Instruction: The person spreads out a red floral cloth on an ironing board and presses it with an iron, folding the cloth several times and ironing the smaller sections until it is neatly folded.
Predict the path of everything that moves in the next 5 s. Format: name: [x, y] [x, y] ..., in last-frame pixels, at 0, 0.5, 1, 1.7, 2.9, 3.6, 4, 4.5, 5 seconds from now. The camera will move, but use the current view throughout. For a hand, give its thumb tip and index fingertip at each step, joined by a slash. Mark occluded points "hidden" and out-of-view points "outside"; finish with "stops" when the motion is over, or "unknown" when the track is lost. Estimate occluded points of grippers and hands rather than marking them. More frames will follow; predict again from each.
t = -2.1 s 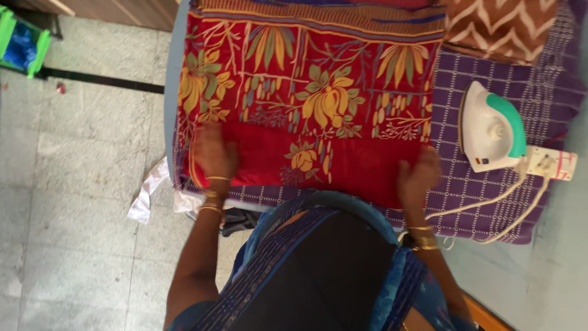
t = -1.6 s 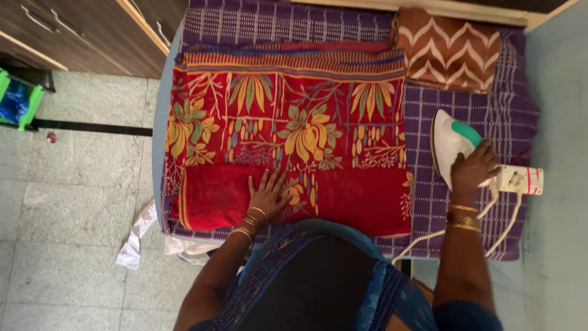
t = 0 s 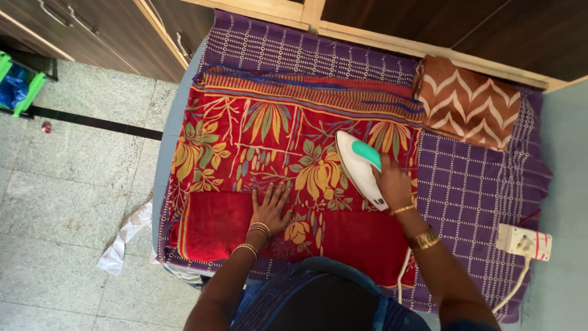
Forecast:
red floral cloth: [296, 175] [294, 172] [298, 175] [300, 168] [312, 170] [313, 166] [311, 165] [310, 168] [307, 160]
white and teal iron: [362, 167] [358, 114] [345, 157] [327, 143] [291, 149] [263, 117] [246, 122] [284, 91] [322, 102]
left hand: [290, 212]/[287, 187] [291, 208]/[289, 184] [296, 208]/[293, 184] [296, 198]/[293, 173] [265, 204]/[255, 183] [270, 203]/[261, 183] [271, 206]/[262, 186] [268, 207]/[259, 187] [265, 204]/[256, 183]
right hand: [371, 167]/[383, 155] [364, 107]/[377, 99] [354, 152]/[366, 150] [332, 136]/[339, 125] [299, 144]/[308, 132] [272, 110]/[281, 98] [254, 114]/[262, 99] [290, 79]/[304, 75] [328, 92]/[343, 83]

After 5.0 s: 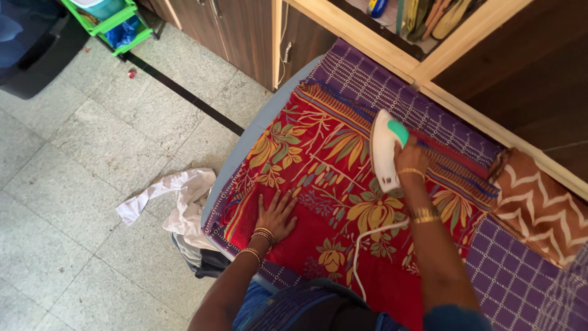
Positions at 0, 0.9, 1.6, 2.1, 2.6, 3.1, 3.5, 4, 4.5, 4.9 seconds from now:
red floral cloth: [351, 195] [346, 204] [344, 202] [340, 204] [339, 200] [336, 205] [341, 203] [339, 202] [339, 199] [337, 196]
white and teal iron: [388, 149] [421, 172] [454, 181] [454, 229] [422, 166] [409, 161] [442, 205] [455, 247] [457, 271] [471, 244]
left hand: [295, 219]/[295, 196] [288, 221]/[288, 198] [280, 219]/[283, 196] [278, 219]/[280, 196] [278, 220]/[279, 197] [273, 220]/[275, 198] [277, 218]/[280, 195] [280, 216]/[282, 194] [282, 215]/[284, 193] [282, 210]/[283, 188]
right hand: [395, 142]/[412, 140] [430, 167]/[447, 169] [468, 174]/[487, 178] [467, 228]/[484, 237] [431, 156]/[446, 161] [420, 154]/[432, 158] [452, 201]/[473, 202] [468, 245]/[486, 253] [469, 271]/[490, 279] [483, 236]/[504, 245]

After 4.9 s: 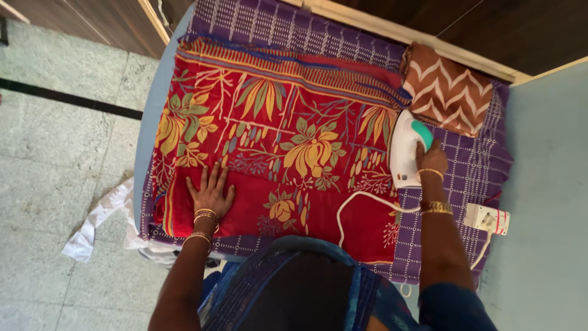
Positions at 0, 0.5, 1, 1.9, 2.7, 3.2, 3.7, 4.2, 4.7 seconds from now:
red floral cloth: [280, 152] [282, 150] [287, 150] [297, 147] [300, 143] [301, 143] [294, 145] [285, 139] [260, 137]
white and teal iron: [409, 149] [405, 164] [332, 147] [237, 123] [186, 141] [213, 90] [318, 155] [429, 189] [452, 193]
left hand: [231, 186]/[224, 164] [233, 185]/[226, 163] [239, 180]/[230, 159] [247, 182]/[234, 166] [253, 183]/[240, 169] [252, 183]/[240, 168] [244, 178]/[232, 164] [228, 168]/[215, 151] [300, 148]/[294, 119]
right hand: [416, 139]/[434, 139] [413, 156]/[430, 157] [344, 140]/[357, 131] [254, 114]/[260, 96] [212, 130]/[215, 111] [226, 77]/[237, 58] [334, 149]/[343, 135] [432, 179]/[448, 175] [364, 220]/[365, 216]

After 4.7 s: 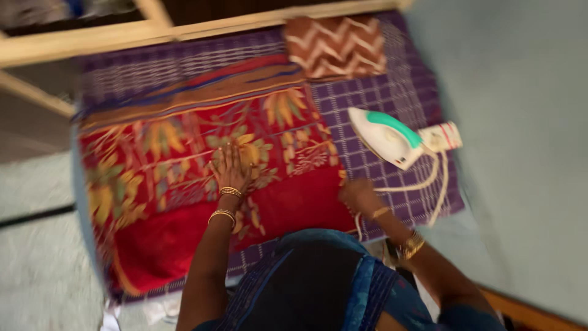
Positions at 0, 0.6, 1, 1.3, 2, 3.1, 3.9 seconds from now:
red floral cloth: [216, 170] [203, 184] [213, 174] [218, 170] [227, 165] [225, 152] [226, 161]
left hand: [253, 162]/[235, 140] [272, 164]/[257, 142] [235, 164]/[231, 152] [154, 238]/[146, 232] [156, 259]/[125, 272] [149, 207]/[114, 199] [263, 198]/[257, 176]
right hand: [343, 198]/[343, 194] [457, 182]/[462, 159] [442, 161]/[439, 148] [382, 201]/[381, 196] [352, 205]/[362, 195] [346, 148]/[337, 120] [338, 162]/[325, 132]

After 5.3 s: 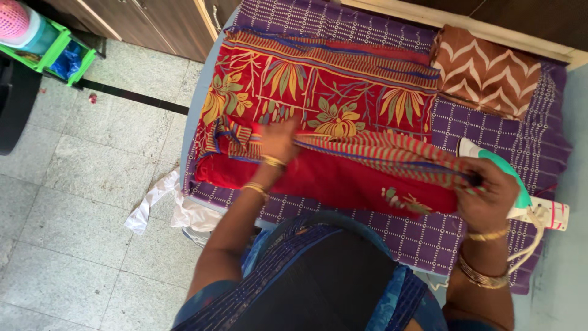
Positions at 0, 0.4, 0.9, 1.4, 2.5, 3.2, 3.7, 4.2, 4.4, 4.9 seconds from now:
red floral cloth: [317, 124] [321, 132] [309, 182] [327, 145] [324, 133] [325, 116] outside [328, 118] [323, 130] [318, 130]
left hand: [296, 140]/[297, 120] [227, 154]/[209, 132] [156, 243]/[145, 212] [221, 65]/[219, 58] [220, 178]/[199, 181] [229, 145]/[230, 141] unknown
right hand: [459, 178]/[461, 168] [538, 225]/[545, 218] [543, 204]/[542, 194] [488, 82]/[495, 82] [410, 223]/[422, 223] [424, 198]/[422, 198] outside [458, 198]/[466, 190] [413, 215]/[416, 213] [365, 195]/[375, 177]

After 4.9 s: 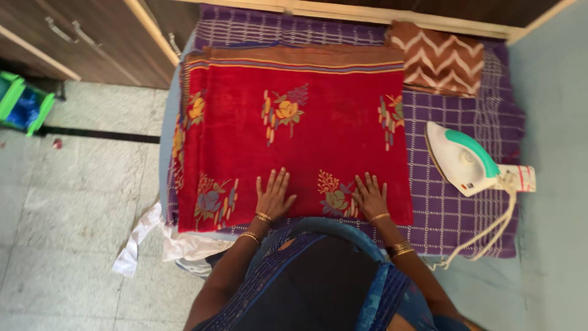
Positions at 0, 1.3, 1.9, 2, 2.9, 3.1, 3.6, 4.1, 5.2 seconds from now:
red floral cloth: [294, 138] [309, 133] [295, 128] [295, 128] [292, 132] [291, 128] [296, 129] [293, 130] [300, 141]
white and teal iron: [462, 159] [372, 200] [264, 205] [257, 206] [293, 206] [252, 204] [225, 164] [305, 172] [343, 150]
left hand: [296, 195]/[287, 171] [215, 213]/[198, 197] [200, 240]/[186, 238] [205, 229]/[198, 231] [208, 211]/[179, 217] [211, 211]/[180, 216] [217, 212]/[186, 214] [229, 196]/[211, 184] [285, 190]/[263, 169]
right hand: [351, 192]/[356, 173] [384, 201]/[388, 183] [274, 202]/[272, 184] [269, 205]/[267, 186] [312, 198]/[312, 183] [268, 194]/[268, 176] [237, 147]/[245, 133] [327, 163]/[328, 147] [359, 149]/[371, 135]

